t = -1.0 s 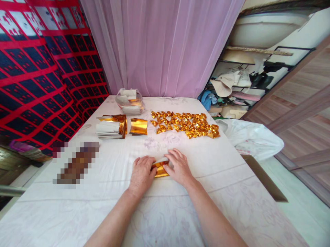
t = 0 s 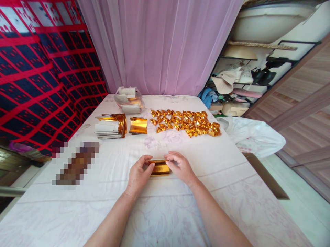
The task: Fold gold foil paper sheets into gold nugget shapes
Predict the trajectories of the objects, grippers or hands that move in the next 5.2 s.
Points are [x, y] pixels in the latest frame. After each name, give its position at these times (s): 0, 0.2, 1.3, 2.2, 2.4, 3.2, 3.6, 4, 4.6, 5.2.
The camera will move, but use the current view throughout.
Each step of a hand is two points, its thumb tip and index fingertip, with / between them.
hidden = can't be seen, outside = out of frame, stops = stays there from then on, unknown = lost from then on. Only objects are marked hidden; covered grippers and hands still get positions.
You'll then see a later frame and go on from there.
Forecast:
left hand: [152, 164]/[152, 158] [153, 163]/[152, 160] [151, 163]/[150, 164] [151, 163]/[152, 163] [151, 163]/[153, 162] [151, 163]/[154, 163] [154, 164]/[156, 165] [156, 170]/[158, 171] stops
right hand: [168, 161]/[166, 163] [167, 161]/[165, 162] [168, 160]/[166, 163] [168, 160]/[167, 163] [168, 159]/[168, 164] [167, 158]/[168, 161] [166, 158]/[167, 160] [166, 158]/[167, 160] [170, 157]/[169, 158] [166, 168]/[164, 170]

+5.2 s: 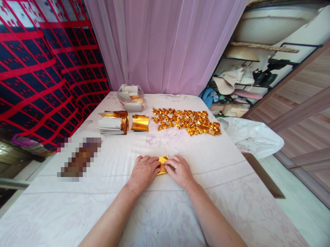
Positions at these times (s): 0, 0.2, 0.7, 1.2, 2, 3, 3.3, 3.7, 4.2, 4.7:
left hand: [159, 168]/[161, 166] [159, 168]/[161, 166] [159, 170]/[161, 165] [159, 171]/[161, 165] [163, 171]/[161, 165] [154, 175]/[160, 163] stops
right hand: [166, 165]/[165, 166] [165, 168]/[165, 168] [165, 171]/[167, 166] [175, 168]/[173, 167] [168, 170]/[166, 170] [162, 173]/[166, 169] [166, 172]/[167, 170] [172, 169]/[167, 168] [163, 172]/[160, 159] [165, 188]/[160, 171]

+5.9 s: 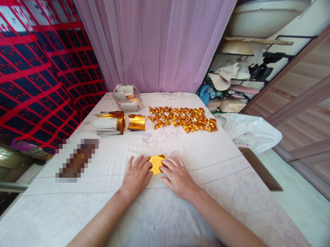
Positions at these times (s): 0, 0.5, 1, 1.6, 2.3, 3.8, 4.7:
left hand: [150, 170]/[152, 168] [149, 172]/[150, 167] [149, 172]/[151, 164] [149, 169]/[151, 164] [150, 168]/[153, 161] stops
right hand: [160, 179]/[157, 169] [161, 173]/[161, 158] [163, 188]/[158, 172] [169, 171]/[163, 160] [156, 171]/[155, 157] [161, 167]/[156, 160] [155, 171]/[154, 157]

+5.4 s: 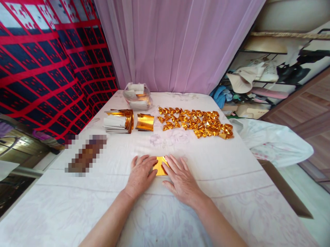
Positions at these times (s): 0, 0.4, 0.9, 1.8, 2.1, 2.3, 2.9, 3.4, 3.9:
left hand: [154, 170]/[158, 162] [154, 169]/[158, 162] [153, 169]/[155, 166] [153, 170]/[155, 170] [152, 169]/[154, 169] [152, 168]/[153, 169] [153, 166]/[152, 170] stops
right hand: [165, 180]/[162, 163] [163, 181]/[159, 166] [168, 178]/[164, 169] [170, 171]/[167, 172] [171, 169]/[169, 170] stops

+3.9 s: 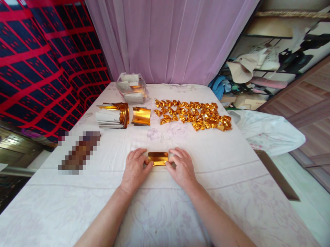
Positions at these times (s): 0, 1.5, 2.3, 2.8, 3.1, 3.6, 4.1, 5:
right hand: [168, 162]/[169, 165] [170, 162]/[168, 162] [162, 160]/[164, 162] [162, 162]/[166, 161] [169, 162]/[169, 162] [169, 162]/[169, 162] [171, 162]/[168, 156] [167, 173]/[165, 161]

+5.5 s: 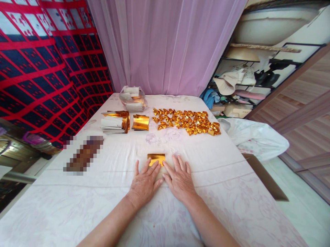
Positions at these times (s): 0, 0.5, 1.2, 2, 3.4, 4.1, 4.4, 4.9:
left hand: [161, 179]/[162, 166] [149, 178]/[152, 166] [151, 177]/[153, 166] [150, 167]/[151, 167] [146, 166]/[148, 165] [148, 163]/[150, 153] [158, 172]/[160, 164] [158, 174]/[160, 164]
right hand: [164, 174]/[163, 162] [164, 174]/[163, 162] [155, 175]/[154, 162] [165, 164]/[166, 155] [169, 165]/[164, 165] [168, 160]/[166, 153] [168, 159]/[165, 152] [162, 165]/[158, 160]

